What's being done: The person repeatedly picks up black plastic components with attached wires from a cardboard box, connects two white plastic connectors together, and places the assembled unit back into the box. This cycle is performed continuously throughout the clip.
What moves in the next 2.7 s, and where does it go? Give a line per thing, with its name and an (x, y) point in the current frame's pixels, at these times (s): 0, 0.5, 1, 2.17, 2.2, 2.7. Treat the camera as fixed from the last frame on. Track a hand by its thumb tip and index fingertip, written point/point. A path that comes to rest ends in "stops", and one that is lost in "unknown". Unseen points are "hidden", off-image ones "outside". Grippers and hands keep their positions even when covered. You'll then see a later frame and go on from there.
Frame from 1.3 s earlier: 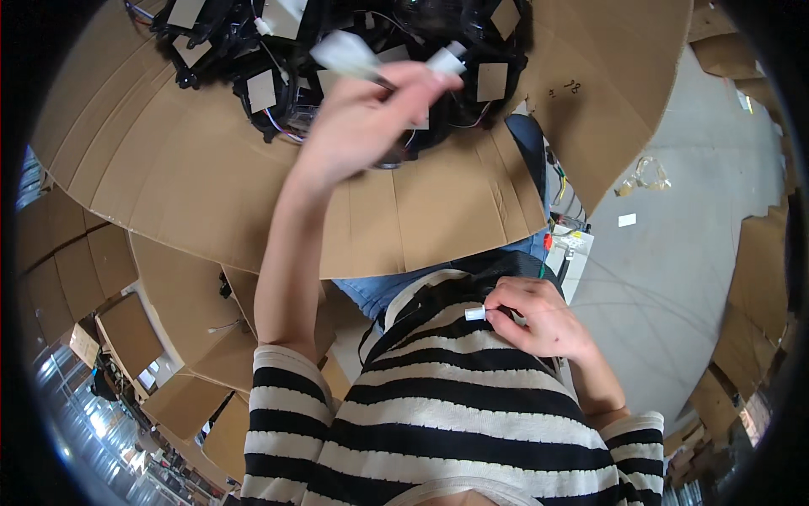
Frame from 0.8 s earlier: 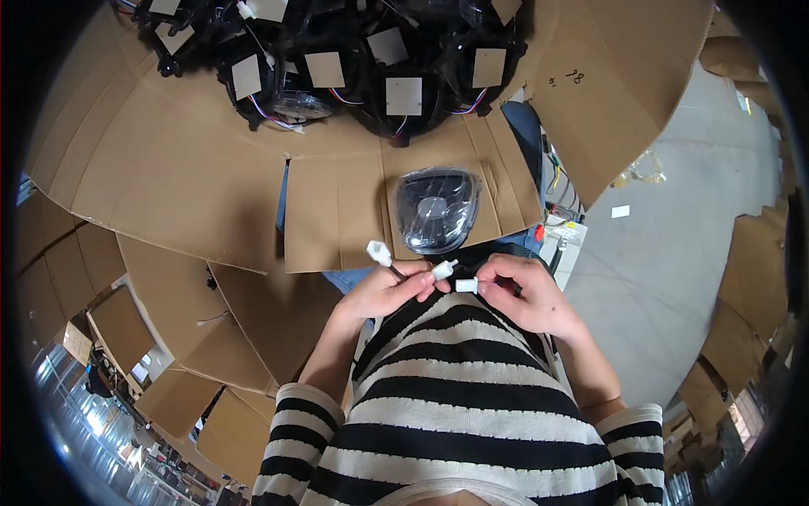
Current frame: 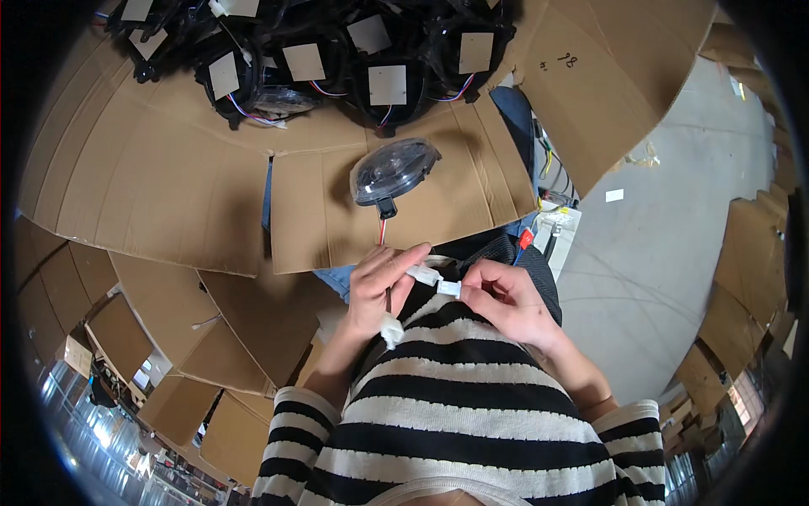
black headlight with clear lens and wires: (393, 172) (392, 171) (394, 172) (394, 180) (394, 180) (235, 313)
white test connector on green cable: (449, 288) (443, 269) (470, 285) (464, 284) (464, 284) (694, 148)
left hand: (413, 273)/(425, 246) (421, 277)/(430, 241) (405, 287)/(419, 272) (418, 297)/(432, 292) (417, 297)/(431, 293) (132, 423)/(117, 408)
right hand: (461, 292)/(467, 298) (459, 275)/(462, 281) (486, 283)/(487, 283) (488, 288)/(488, 284) (489, 287)/(489, 283) (692, 157)/(685, 155)

